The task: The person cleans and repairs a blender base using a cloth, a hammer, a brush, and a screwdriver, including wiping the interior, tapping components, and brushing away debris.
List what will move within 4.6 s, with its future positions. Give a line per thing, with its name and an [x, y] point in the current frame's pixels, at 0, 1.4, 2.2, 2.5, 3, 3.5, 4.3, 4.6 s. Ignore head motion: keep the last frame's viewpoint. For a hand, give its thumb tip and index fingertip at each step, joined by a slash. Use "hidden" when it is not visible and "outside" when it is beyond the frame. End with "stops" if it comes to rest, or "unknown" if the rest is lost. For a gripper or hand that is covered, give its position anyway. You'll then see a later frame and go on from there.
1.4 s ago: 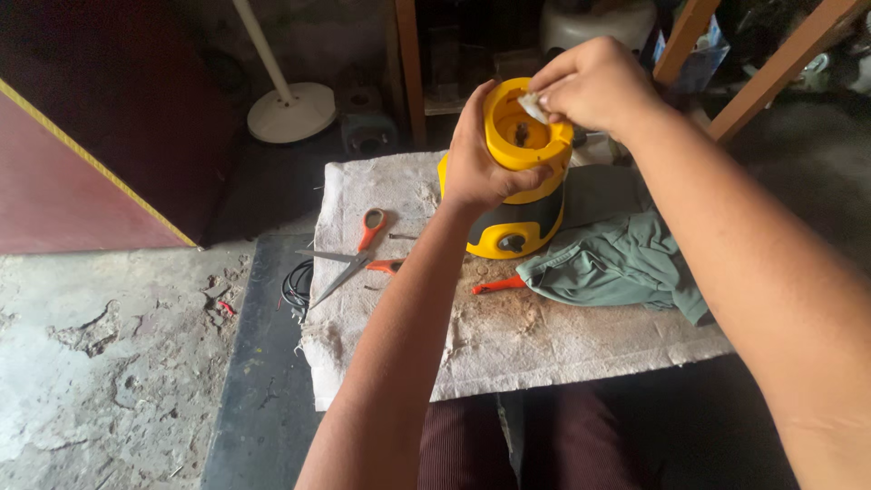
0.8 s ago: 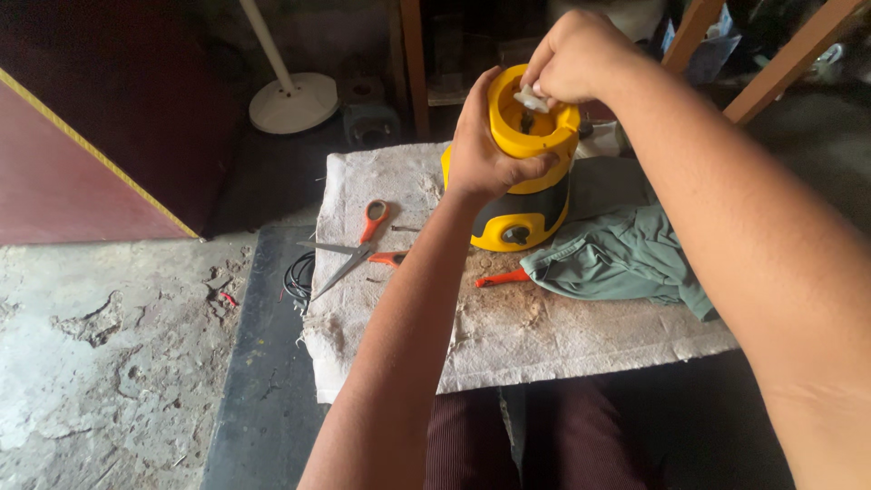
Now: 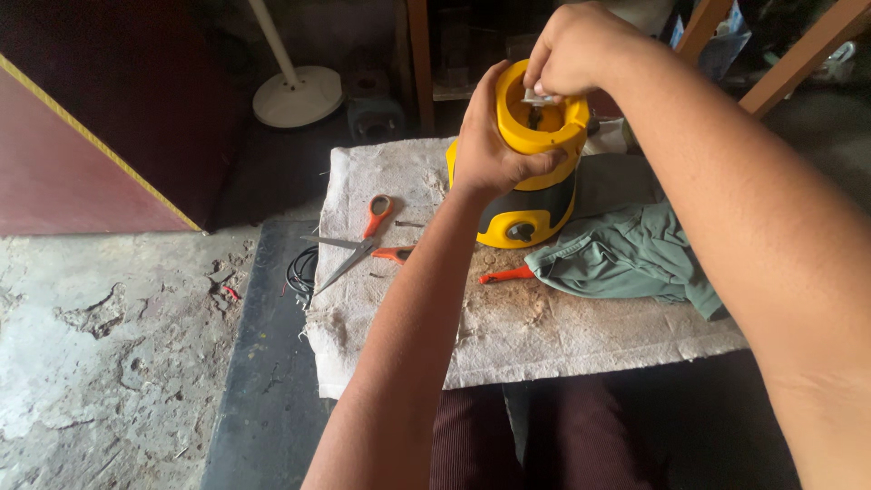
white plastic drive coupler: [540, 97] [531, 102] [530, 98] [528, 93] [536, 79] stops
yellow and black blender base: [521, 176] [523, 176] [524, 174] [523, 171] [523, 158] [532, 153] stops
green cloth: [626, 257] [626, 257] [626, 257] [626, 257] [626, 257] [664, 242] [663, 249] [669, 236]
left hand: [560, 157]/[505, 62] [557, 150]/[502, 60] [557, 145]/[503, 58] [558, 141]/[503, 52] [560, 131]/[508, 45] [559, 124]/[510, 41] [560, 132]/[524, 56] [551, 137]/[523, 36]
right hand: [542, 92]/[529, 79] [535, 106]/[530, 73] [537, 100]/[531, 72] [532, 94]/[526, 67] [615, 152]/[624, 117] [603, 206]/[618, 202] [598, 223]/[614, 222] [600, 219]/[613, 217]

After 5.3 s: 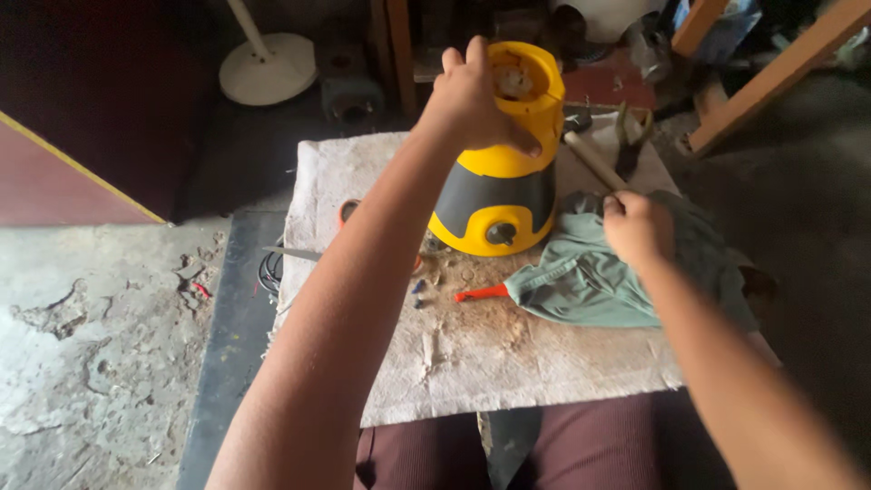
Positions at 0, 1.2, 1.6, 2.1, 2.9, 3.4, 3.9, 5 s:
hammer with white handle: [592, 158] [646, 105] [634, 12] [571, 53] [559, 57] [556, 53] [553, 64] [543, 74]
left hand: [532, 156]/[477, 41] [525, 154]/[467, 38] [524, 157]/[464, 42] [524, 155]/[463, 40] [522, 161]/[463, 47] stops
right hand: [605, 198]/[610, 191] [631, 144]/[622, 145] [681, 36]/[651, 31] [612, 59]/[592, 52] [597, 60]/[577, 58] [594, 59]/[576, 51] [595, 56]/[582, 48] [575, 84]/[565, 73]

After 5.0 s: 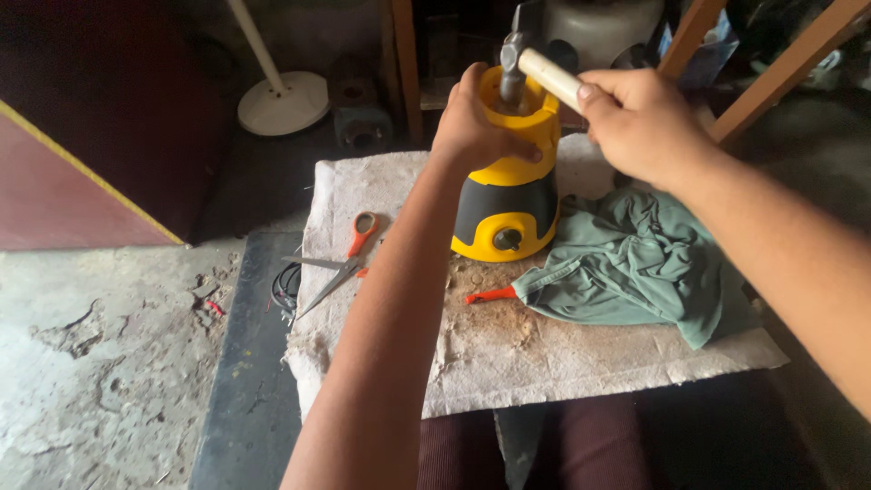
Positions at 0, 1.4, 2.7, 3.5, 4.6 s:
hammer with white handle: [554, 79] [647, 133] hidden [600, 244] [600, 244]
right hand: [581, 89]/[572, 81] [646, 166]/[661, 149] [529, 91]/[541, 96] [512, 105]/[534, 94] [524, 93]/[537, 96]

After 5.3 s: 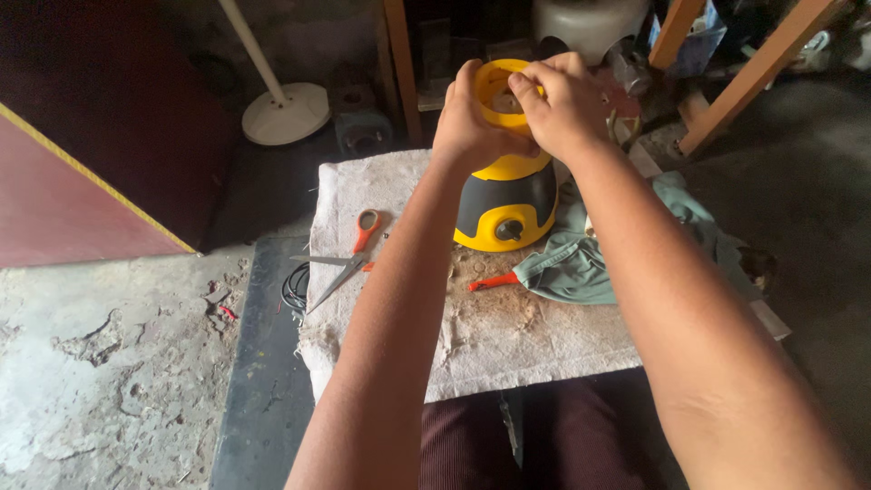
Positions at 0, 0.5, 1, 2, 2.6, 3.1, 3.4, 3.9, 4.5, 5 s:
yellow and black blender base: [506, 167] [507, 169] [507, 169] [507, 161] [514, 156] stops
green cloth: [619, 256] [619, 256] [619, 256] [644, 240] [685, 131] [603, 184] [604, 203] [599, 208] [588, 214] [572, 181]
left hand: [531, 153]/[472, 60] [530, 155]/[471, 60] [530, 155]/[472, 61] [532, 142]/[471, 54] [538, 142]/[479, 53] [537, 138]/[477, 51] [539, 142]/[480, 56] [540, 137]/[486, 49] stops
right hand: [515, 82]/[525, 83] [513, 82]/[530, 84] [513, 83]/[527, 82] [571, 293]/[558, 254] [789, 34]/[776, 22] [566, 123]/[577, 96] [586, 108]/[566, 97] [565, 142]/[548, 134] [548, 132]/[538, 129] [536, 69]/[538, 47]

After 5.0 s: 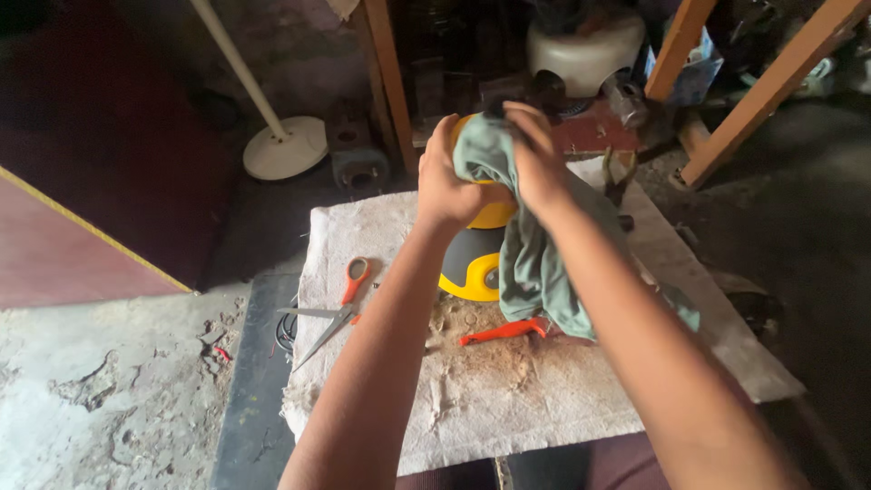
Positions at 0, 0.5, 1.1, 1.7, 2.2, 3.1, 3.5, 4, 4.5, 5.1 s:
green cloth: [547, 245] [532, 232] [567, 265] [515, 237] [574, 269] [483, 235] [373, 260] [400, 215] [382, 270] [375, 266]
left hand: [509, 195]/[453, 115] [505, 194]/[457, 116] [509, 194]/[447, 114] [500, 176]/[465, 124] [511, 197]/[447, 123] [551, 304]/[514, 224] [295, 105]/[365, 112] [495, 130]/[476, 137] [435, 252]/[435, 230] [433, 237]/[428, 228]
right hand: [510, 127]/[511, 104] [473, 120]/[481, 90] [518, 151]/[512, 126] [473, 123]/[454, 74] [556, 235]/[553, 217] [515, 193]/[490, 156] [481, 120]/[493, 82] [483, 102]/[480, 98] [473, 98]/[475, 109] [470, 106]/[473, 114]

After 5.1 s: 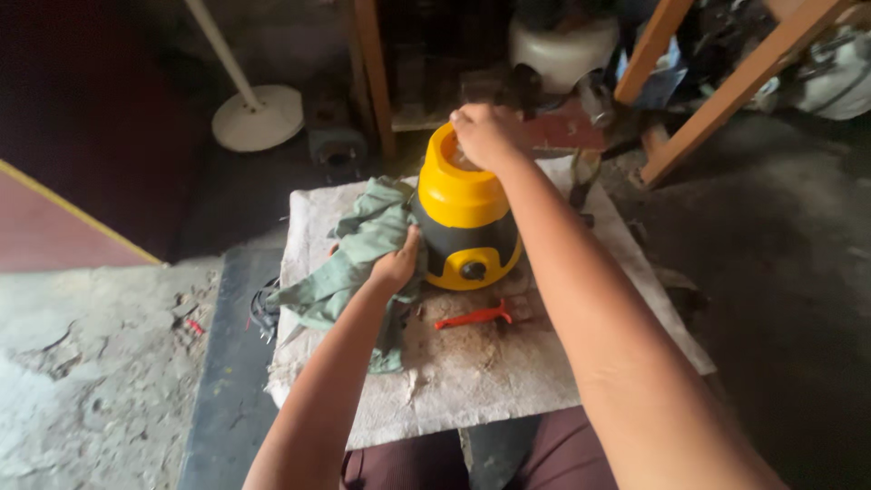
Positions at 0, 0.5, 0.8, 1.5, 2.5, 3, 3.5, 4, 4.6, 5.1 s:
green cloth: [361, 259] [386, 257] [372, 249] [399, 234] [382, 238] [370, 255] [367, 254] [369, 259] stops
orange-handled brush: [490, 314] [490, 314] [490, 314] [490, 314] [490, 314] [490, 314] [514, 332] [630, 168] [621, 157] [617, 147]
left hand: [416, 232]/[411, 222] [455, 202]/[469, 207] [413, 148]/[434, 177] [417, 109]/[451, 120] [494, 223]/[475, 201] [477, 257]/[446, 235] [462, 253]/[438, 264] [463, 258]/[436, 231] stops
right hand: [455, 112]/[457, 118] [460, 109]/[463, 118] [458, 108]/[463, 114] [463, 111]/[468, 114] [466, 103]/[473, 105] [485, 122]/[469, 117] [511, 353]/[505, 309] [578, 173]/[606, 170] [557, 166]/[572, 166] [554, 170]/[571, 170]

